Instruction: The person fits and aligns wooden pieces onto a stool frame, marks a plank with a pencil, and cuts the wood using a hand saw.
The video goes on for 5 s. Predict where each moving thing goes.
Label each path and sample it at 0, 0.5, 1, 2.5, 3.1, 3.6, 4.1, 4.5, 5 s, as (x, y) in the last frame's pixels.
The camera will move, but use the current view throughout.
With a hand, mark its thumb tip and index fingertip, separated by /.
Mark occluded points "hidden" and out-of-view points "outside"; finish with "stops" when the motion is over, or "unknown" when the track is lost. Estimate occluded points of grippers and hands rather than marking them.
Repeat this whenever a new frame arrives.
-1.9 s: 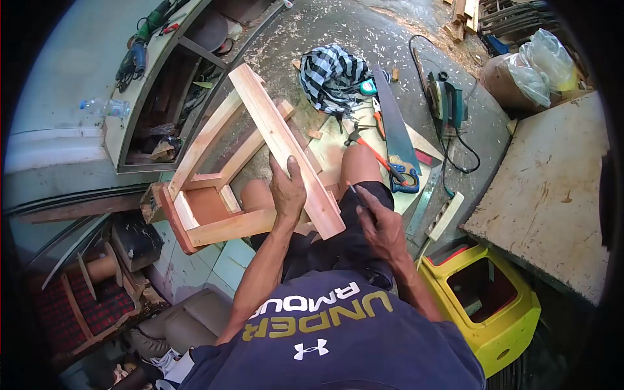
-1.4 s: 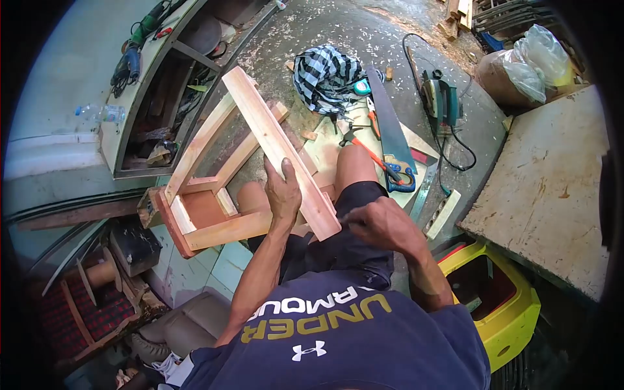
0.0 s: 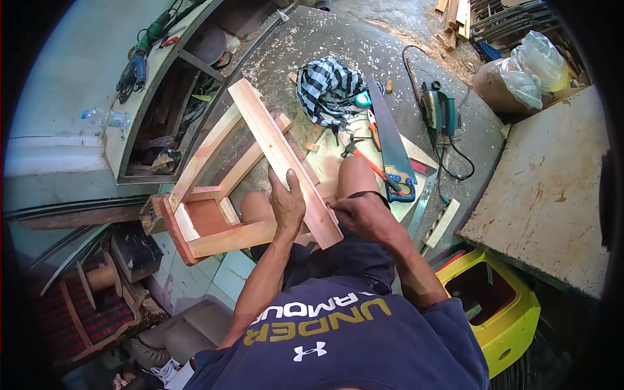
loose wooden plank: (286, 161) (276, 161) (394, 218) (305, 170) stops
dark pencil: (331, 205) (417, 198) (471, 177) (345, 202) (344, 205) stops
left hand: (290, 170)/(277, 163) (281, 177)/(271, 151) (370, 239)/(370, 215) (302, 182)/(298, 177) (299, 156)/(295, 149) (298, 156)/(293, 148) (301, 161)/(294, 158) (301, 168)/(299, 168) (302, 168)/(303, 166)
right hand: (340, 214)/(337, 211) (415, 220)/(409, 202) (464, 199)/(464, 183) (329, 223)/(342, 204) stops

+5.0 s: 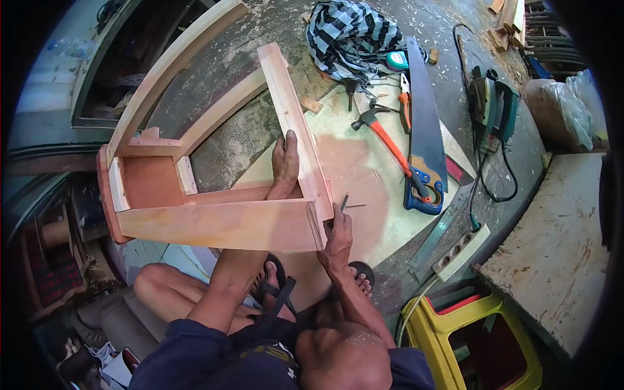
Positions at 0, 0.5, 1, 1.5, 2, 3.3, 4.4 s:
loose wooden plank: (297, 132) (297, 131) (297, 131) (298, 128) (298, 128) (297, 130) (337, 134)
dark pencil: (344, 204) (344, 203) (355, 199) (340, 205) (344, 168) (288, 56) hidden
left hand: (290, 131)/(294, 129) (289, 131)/(296, 130) (294, 129)/(289, 133) (294, 129)/(289, 136) (296, 131)/(283, 129) (296, 132)/(276, 120) (328, 128)/(322, 114)
right hand: (312, 226)/(337, 203) (314, 224)/(338, 203) (345, 216)/(353, 196) (346, 210)/(343, 205) (349, 172)/(346, 164) (290, 50)/(294, 59) (412, 205)/(423, 183)

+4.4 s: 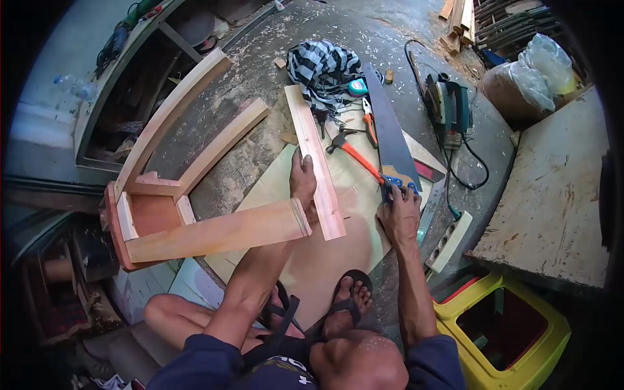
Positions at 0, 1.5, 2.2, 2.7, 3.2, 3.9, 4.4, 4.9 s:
blue-handled hand saw: (390, 136) (393, 135) (433, 154) (352, 286) (346, 337) (348, 337) (314, 238) (333, 301)
left hand: (306, 155)/(300, 145) (285, 241)/(288, 234) (242, 188)/(242, 181) (284, 203)/(262, 220) (284, 201)/(264, 218) (282, 202)/(266, 218) (281, 199)/(266, 215) (281, 195)/(271, 217)
right hand: (389, 206)/(395, 185) (395, 206)/(397, 192) (444, 212)/(454, 195) outside/(418, 383) unknown

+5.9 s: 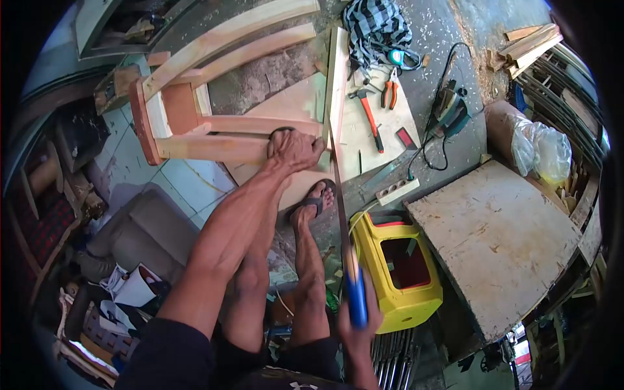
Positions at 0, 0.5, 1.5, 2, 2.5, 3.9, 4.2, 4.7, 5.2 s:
blue-handled hand saw: (344, 224) (336, 159) (347, 267) (351, 245) (348, 165) (345, 235) (345, 160) (347, 226) (349, 259)
wooden stool frame: (207, 84) (201, 87) (224, 83) (237, 90) (243, 87) stops
right hand: (347, 300)/(361, 271) (344, 245)/(355, 220) (346, 322)/(364, 293) (346, 317)/(368, 290) (339, 264)/(361, 233) (340, 302)/(360, 275) (333, 258)/(354, 230) (339, 293)/(362, 265) (341, 329)/(362, 299)

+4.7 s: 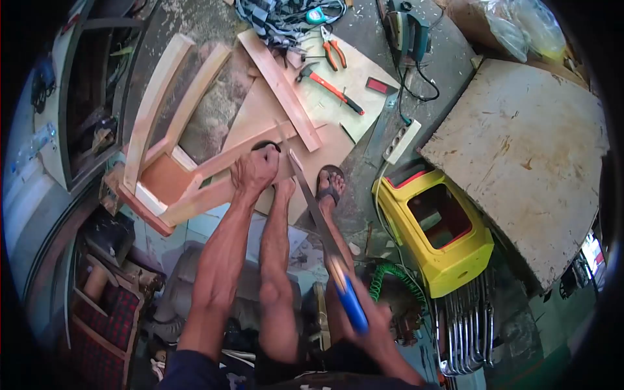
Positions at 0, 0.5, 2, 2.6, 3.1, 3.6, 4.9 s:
blue-handled hand saw: (321, 226) (337, 258) (301, 178) (335, 255) (326, 230) (305, 174) (185, 131)
wooden stool frame: (184, 148) (183, 146) (185, 143) (184, 144) (187, 141) (188, 141) (165, 156)
left hand: (271, 146)/(269, 151) (271, 148)/(269, 154) (269, 155)/(267, 162) (270, 151)/(267, 158) (270, 151)/(267, 159) (272, 149)/(266, 158) (171, 39)/(178, 53)
right hand: (339, 295)/(350, 262) (351, 330)/(359, 297) (330, 275)/(337, 237) (351, 334)/(363, 298) (341, 309)/(351, 269) (330, 282)/(337, 238) (211, 227)/(206, 157)

